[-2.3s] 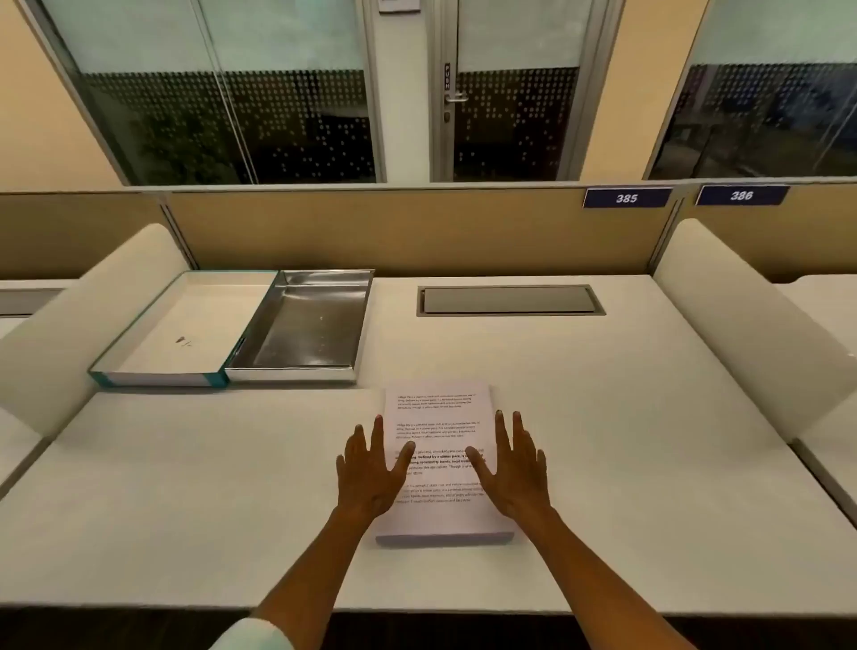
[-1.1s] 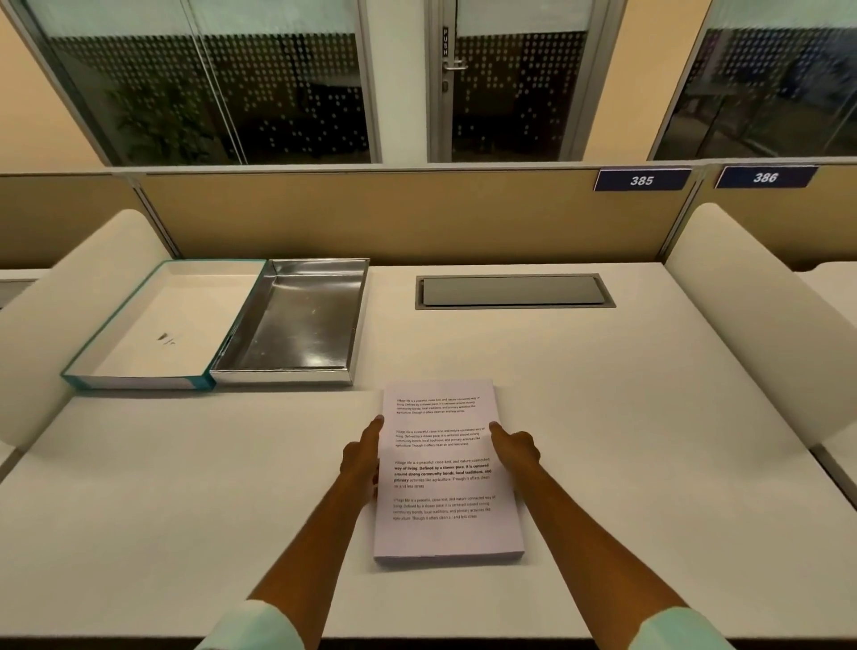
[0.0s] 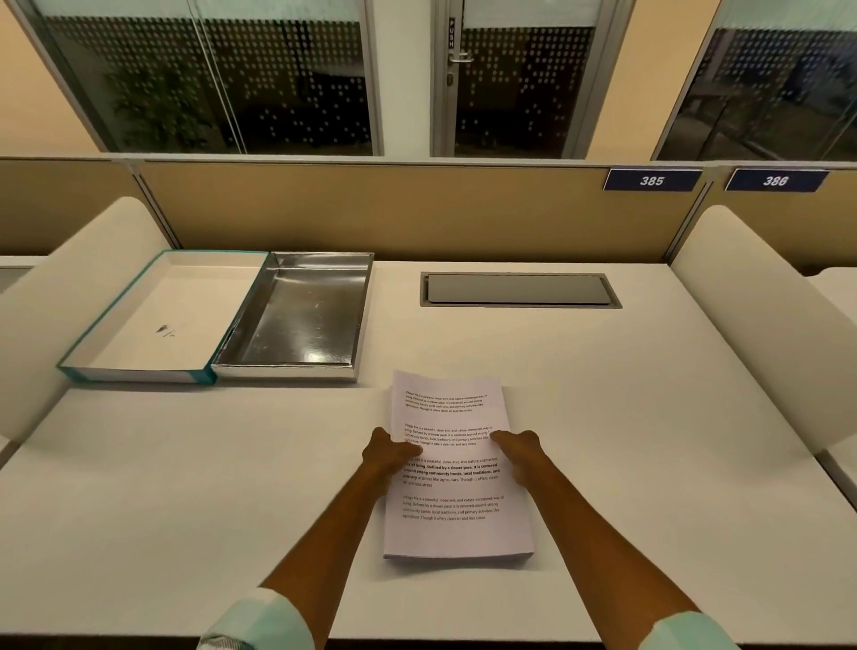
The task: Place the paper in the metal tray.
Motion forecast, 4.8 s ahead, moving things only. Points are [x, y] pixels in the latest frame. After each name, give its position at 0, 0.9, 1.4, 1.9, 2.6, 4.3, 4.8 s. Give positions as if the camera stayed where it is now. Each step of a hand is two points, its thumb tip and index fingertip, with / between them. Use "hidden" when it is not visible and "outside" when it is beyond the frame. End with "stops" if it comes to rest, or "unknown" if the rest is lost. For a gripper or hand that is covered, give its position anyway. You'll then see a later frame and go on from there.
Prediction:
stack of printed paper: [453, 461] [452, 465] [423, 401] [337, 330] [300, 302] hidden [303, 314]
left hand: [424, 451]/[400, 442] [412, 472]/[395, 470] [380, 404]/[367, 401] [289, 324]/[280, 326] [263, 292]/[252, 295] unknown
right hand: [489, 437]/[496, 442] [492, 460]/[500, 455] [472, 388]/[474, 384] [381, 314]/[392, 313] [332, 290]/[345, 292] unknown

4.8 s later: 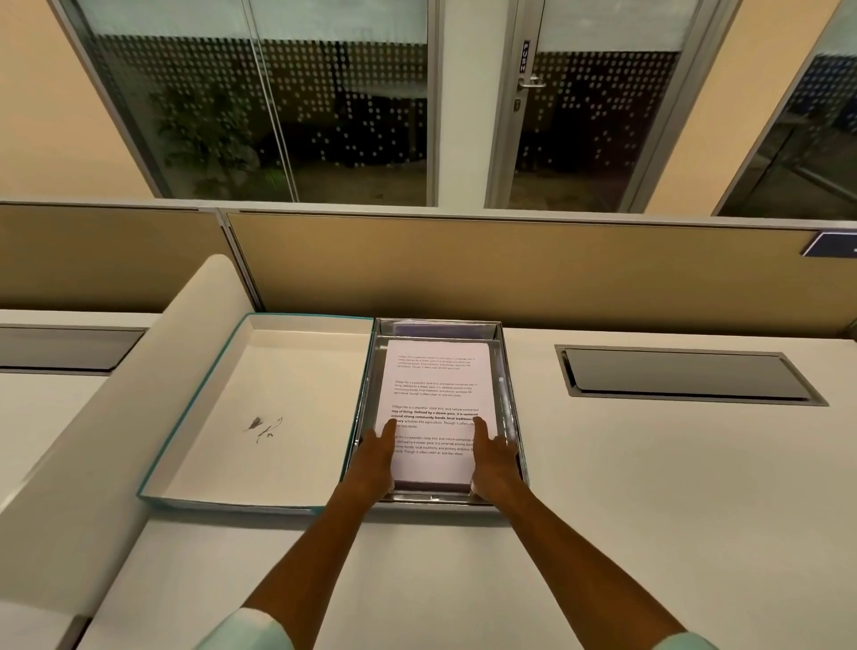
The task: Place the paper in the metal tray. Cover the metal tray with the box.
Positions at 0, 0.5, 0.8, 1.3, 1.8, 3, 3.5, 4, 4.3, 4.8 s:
teal and white box lid: [269, 411] [269, 411] [269, 411] [269, 411] [269, 411] [271, 403] [301, 361] [395, 362] [419, 370] [437, 391]
left hand: [399, 476]/[391, 412] [399, 477]/[391, 419] [403, 468]/[393, 417] [387, 423]/[371, 388] [210, 481]/[187, 483] [200, 471]/[198, 475] [273, 416]/[236, 405] [429, 445]/[396, 408] [469, 470]/[440, 420] [385, 445]/[358, 420]
right hand: [470, 477]/[484, 416] [470, 474]/[480, 421] [456, 442]/[476, 416] [436, 463]/[470, 399] [337, 473]/[356, 412] [285, 484]/[294, 452] [314, 329]/[332, 299] [425, 333]/[459, 319] [484, 379]/[501, 366] [514, 432]/[525, 416]

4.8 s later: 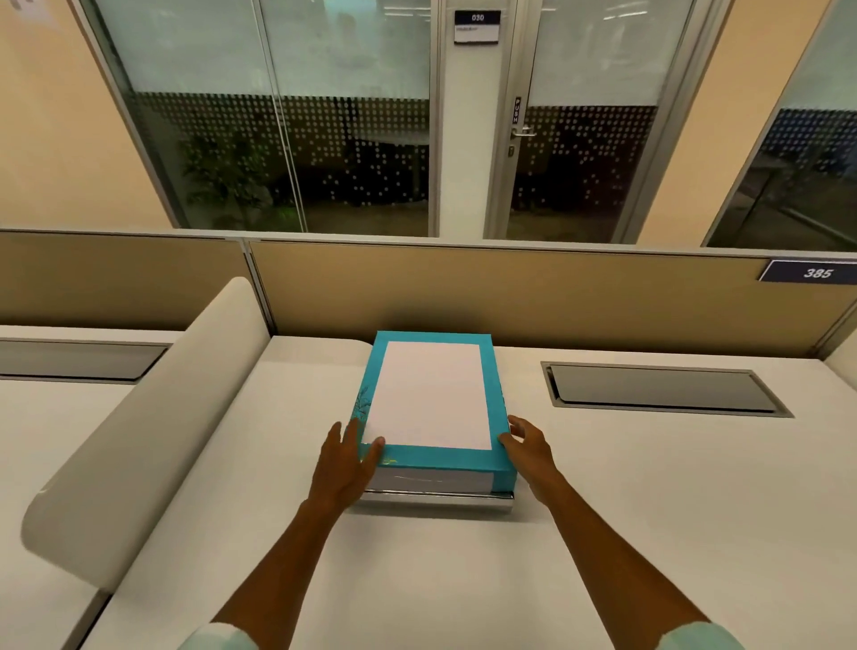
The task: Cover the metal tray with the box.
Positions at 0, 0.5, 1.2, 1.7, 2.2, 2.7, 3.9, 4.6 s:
left hand: [382, 440]/[359, 420] [360, 442]/[356, 446] [408, 440]/[381, 402] [408, 454]/[385, 425] [410, 430]/[384, 397] [416, 378]/[395, 352] [422, 415]/[399, 386] [428, 449]/[401, 417]
right hand: [497, 431]/[508, 419] [502, 440]/[507, 435] [453, 439]/[476, 405] [450, 449]/[474, 419] [448, 425]/[475, 393] [442, 376]/[465, 351] [444, 409]/[468, 386] [462, 450]/[490, 426]

